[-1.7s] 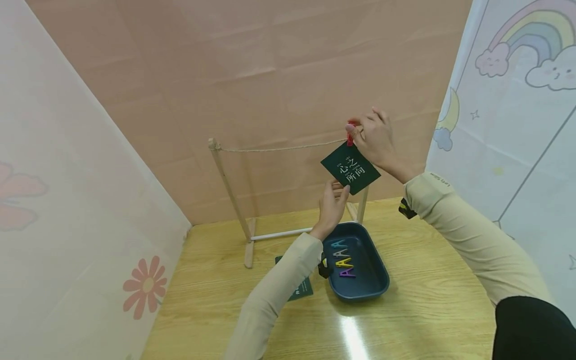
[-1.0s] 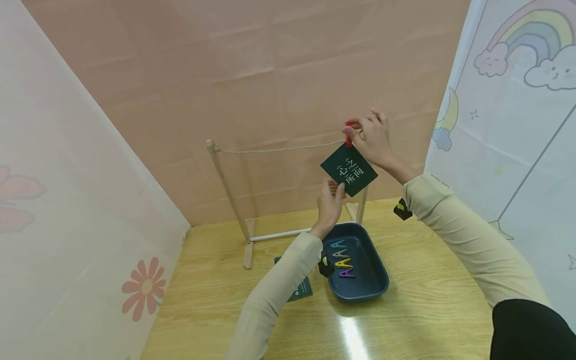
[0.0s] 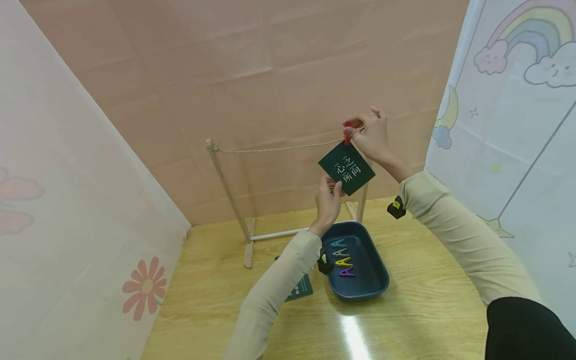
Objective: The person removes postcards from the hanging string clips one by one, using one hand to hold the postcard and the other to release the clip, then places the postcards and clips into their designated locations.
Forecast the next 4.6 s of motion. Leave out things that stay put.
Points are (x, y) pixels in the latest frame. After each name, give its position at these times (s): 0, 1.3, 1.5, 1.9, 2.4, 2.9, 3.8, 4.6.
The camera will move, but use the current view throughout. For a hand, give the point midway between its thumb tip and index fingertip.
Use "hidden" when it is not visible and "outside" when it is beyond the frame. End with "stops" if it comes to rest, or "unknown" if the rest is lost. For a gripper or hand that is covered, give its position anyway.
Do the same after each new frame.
dark green postcard with four large white characters: (347, 168) (345, 172) (345, 172) (344, 172) (341, 171) (341, 171) (334, 178) (323, 189)
red clothespin: (347, 135) (349, 128) (348, 128) (347, 126) (347, 125) (350, 124) (344, 142) (341, 155)
left hand: (346, 181) (343, 184) (342, 185) (342, 185) (339, 184) (339, 184) (332, 190) (321, 200)
right hand: (350, 123) (353, 115) (352, 114) (353, 112) (353, 110) (354, 110) (348, 133) (344, 150)

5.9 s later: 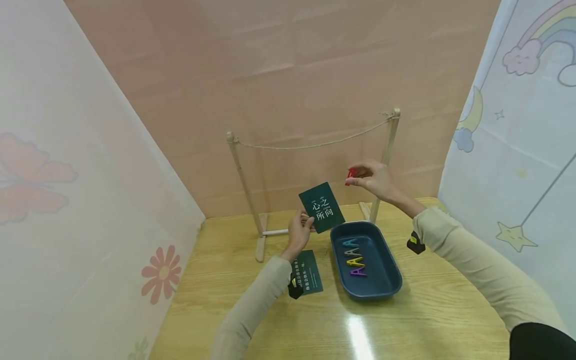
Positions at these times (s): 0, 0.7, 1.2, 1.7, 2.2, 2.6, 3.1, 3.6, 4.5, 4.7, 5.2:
dark green postcard with four large white characters: (322, 207) (317, 215) (313, 218) (311, 222) (308, 229) (308, 233) (309, 238) (306, 241) (303, 250) (302, 252) (303, 262)
red clothespin: (351, 177) (347, 189) (345, 198) (343, 208) (344, 218) (345, 225) (345, 232) (346, 238) (351, 250) (351, 253) (354, 261)
left hand: (317, 217) (312, 224) (307, 229) (305, 231) (301, 238) (302, 243) (302, 246) (300, 249) (295, 260) (295, 262) (294, 270)
right hand: (354, 176) (353, 191) (352, 197) (352, 211) (353, 222) (353, 229) (353, 235) (355, 243) (359, 255) (361, 258) (363, 267)

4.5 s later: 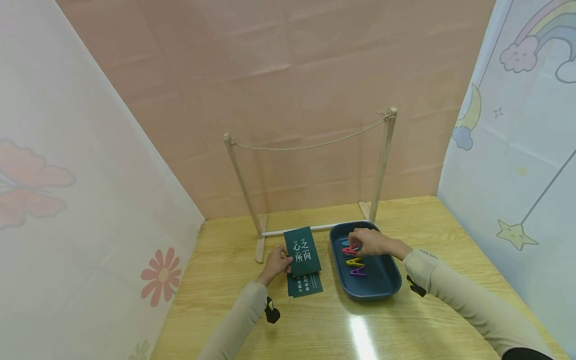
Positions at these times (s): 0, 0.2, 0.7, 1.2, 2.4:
dark green postcard with four large white characters: (302, 251) (302, 253) (302, 263) (301, 268) (303, 273)
red clothespin: (350, 250) (350, 253) (353, 262) (357, 272) (358, 282)
left hand: (294, 261) (294, 263) (294, 271) (292, 277) (294, 276)
right hand: (359, 255) (360, 258) (362, 267) (367, 277) (368, 290)

